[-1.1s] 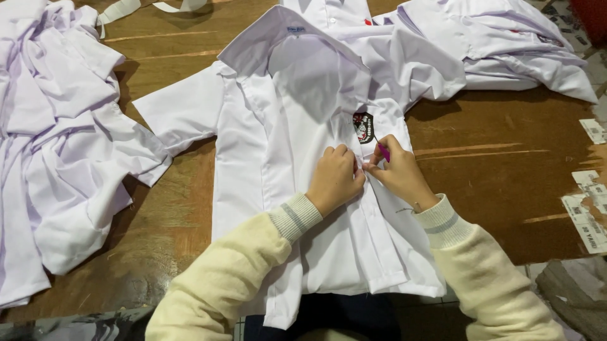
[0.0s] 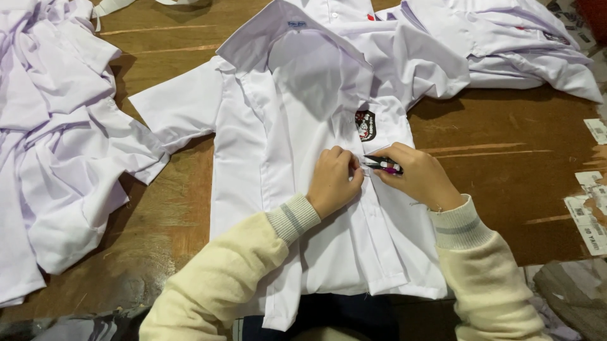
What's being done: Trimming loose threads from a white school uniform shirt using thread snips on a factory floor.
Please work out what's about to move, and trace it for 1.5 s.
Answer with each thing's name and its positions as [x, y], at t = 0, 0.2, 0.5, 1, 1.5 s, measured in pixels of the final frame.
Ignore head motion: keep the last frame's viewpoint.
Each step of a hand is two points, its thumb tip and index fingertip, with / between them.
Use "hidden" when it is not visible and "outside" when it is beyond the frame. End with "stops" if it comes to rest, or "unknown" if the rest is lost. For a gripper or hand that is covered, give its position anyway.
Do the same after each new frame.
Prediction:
right hand: [377, 173]/[375, 155] [376, 174]/[372, 160] [372, 170]/[370, 159] [368, 166]/[367, 157] [367, 166]/[369, 159]

